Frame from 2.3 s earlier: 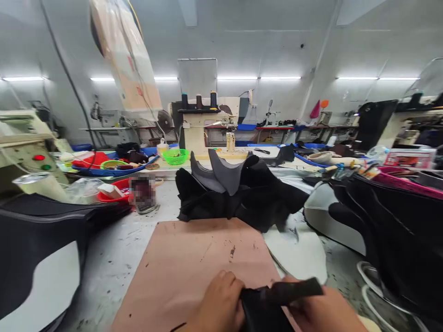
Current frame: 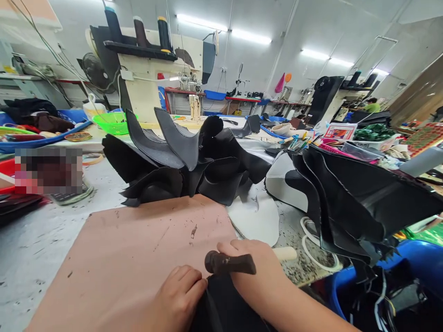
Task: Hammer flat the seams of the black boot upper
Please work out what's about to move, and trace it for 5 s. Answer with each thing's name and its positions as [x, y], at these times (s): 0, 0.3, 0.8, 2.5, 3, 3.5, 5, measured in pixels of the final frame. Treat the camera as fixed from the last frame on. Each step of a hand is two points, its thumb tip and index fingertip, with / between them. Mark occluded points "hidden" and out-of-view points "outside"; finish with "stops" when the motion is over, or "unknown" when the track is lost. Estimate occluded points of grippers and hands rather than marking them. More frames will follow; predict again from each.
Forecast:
hammer with pale wooden handle: [235, 264] [220, 265] [220, 269] [212, 273] [210, 285] [176, 298] outside
black boot upper: [223, 309] [215, 314] [214, 317] [202, 322] outside outside outside
left hand: [198, 285]/[206, 293] [191, 285]/[198, 295] [192, 293]/[199, 300] [177, 331]/[191, 322] outside outside outside
right hand: [228, 259]/[222, 263] [222, 262]/[219, 269] [221, 264]/[217, 269] [207, 271]/[203, 274] [210, 290]/[199, 297] [180, 305]/[172, 315] [149, 330]/outside

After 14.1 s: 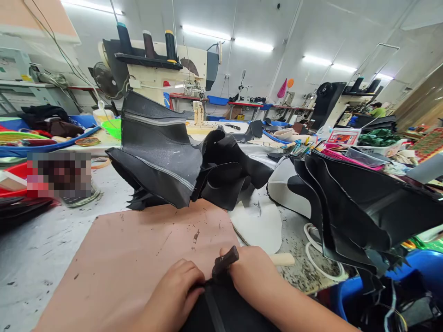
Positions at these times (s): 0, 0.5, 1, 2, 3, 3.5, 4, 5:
hammer with pale wooden handle: [228, 261] [240, 257] [235, 265] [217, 278] [206, 276] [204, 280] [192, 293] [164, 323]
black boot upper: [221, 309] [228, 308] [221, 314] [211, 321] [211, 322] outside outside outside
left hand: [198, 282]/[204, 291] [195, 285]/[204, 298] [195, 298]/[204, 300] [187, 299]/[198, 307] [184, 318]/[192, 317] unknown
right hand: [235, 261]/[228, 266] [234, 261]/[226, 265] [231, 263]/[223, 269] [220, 267]/[216, 274] [201, 273]/[209, 274] [209, 277]/[207, 284] unknown

